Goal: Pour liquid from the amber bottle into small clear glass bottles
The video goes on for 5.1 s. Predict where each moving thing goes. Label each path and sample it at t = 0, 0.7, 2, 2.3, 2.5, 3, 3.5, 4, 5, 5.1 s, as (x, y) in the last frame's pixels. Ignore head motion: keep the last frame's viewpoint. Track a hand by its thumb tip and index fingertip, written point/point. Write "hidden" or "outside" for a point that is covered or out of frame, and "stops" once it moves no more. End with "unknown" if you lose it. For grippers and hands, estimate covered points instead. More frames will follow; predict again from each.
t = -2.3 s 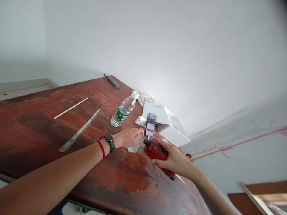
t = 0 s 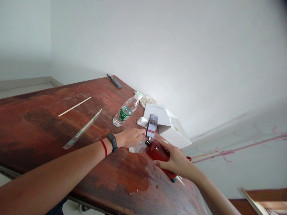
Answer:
left hand: (144, 135)/(144, 141) (144, 135)/(144, 141) (144, 135)/(144, 140) (144, 135)/(144, 140) (144, 135)/(144, 140) (143, 135)/(144, 139) (143, 135)/(144, 139) (142, 135)/(144, 138) (142, 127)/(140, 132) (142, 126)/(140, 130)
right hand: (155, 161)/(153, 140) (155, 162)/(152, 140) (156, 161)/(152, 140) (155, 161)/(152, 140) (154, 161)/(152, 139) (152, 161)/(152, 140) (152, 162)/(151, 140) (151, 163)/(152, 141) (153, 161)/(160, 145) (153, 163)/(160, 145)

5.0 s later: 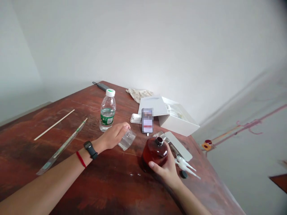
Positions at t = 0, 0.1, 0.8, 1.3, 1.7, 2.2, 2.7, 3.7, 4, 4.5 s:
amber bottle: (155, 153) (155, 154) (150, 156) (149, 156) (151, 159) (147, 164) (149, 164) (169, 141) (167, 141) (164, 141)
square clear glass bottle: (161, 137) (161, 137) (161, 137) (161, 137) (161, 137) (160, 140) (157, 135) (149, 159) stops
left hand: (128, 126)/(130, 132) (127, 125)/(130, 130) (125, 123)/(127, 119) (141, 119)/(141, 114) (166, 138)/(164, 132) (162, 151)/(163, 130) (161, 143)/(157, 125) (145, 173)/(152, 144) (146, 175)/(153, 146) (145, 176)/(152, 148)
right hand: (148, 162)/(156, 139) (147, 164)/(155, 140) (142, 174)/(150, 142) (141, 177)/(149, 144) (142, 183)/(150, 147) (140, 191)/(146, 149) (143, 188)/(148, 148) (162, 140)/(172, 133) (160, 141)/(170, 133) (157, 143)/(166, 133)

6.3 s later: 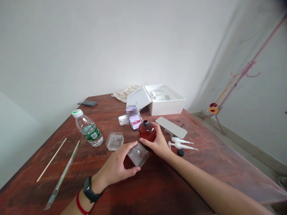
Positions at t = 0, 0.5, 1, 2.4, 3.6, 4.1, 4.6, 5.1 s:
square clear glass bottle: (138, 155) (135, 150) (134, 149) (134, 150) (136, 154) stops
left hand: (138, 169)/(137, 142) (135, 160)/(132, 139) (134, 159)/(130, 137) (138, 163)/(133, 138) (140, 166)/(137, 141) (140, 166)/(137, 141) (141, 167)/(136, 140) (140, 166)/(135, 139)
right hand: (140, 139)/(149, 123) (139, 139)/(148, 124) (137, 138)/(146, 123) (146, 136)/(155, 121) (144, 140)/(151, 123) stops

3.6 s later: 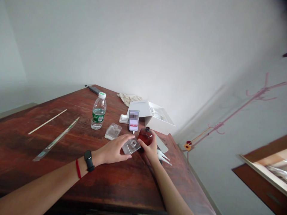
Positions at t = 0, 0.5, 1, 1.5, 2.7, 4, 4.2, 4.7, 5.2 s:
left hand: (130, 157)/(136, 137) (130, 158)/(136, 138) (130, 159)/(135, 137) (130, 158)/(134, 136) (130, 157)/(133, 134) (130, 155)/(133, 138) (131, 155)/(132, 136) (129, 147)/(129, 130) (130, 159)/(130, 131)

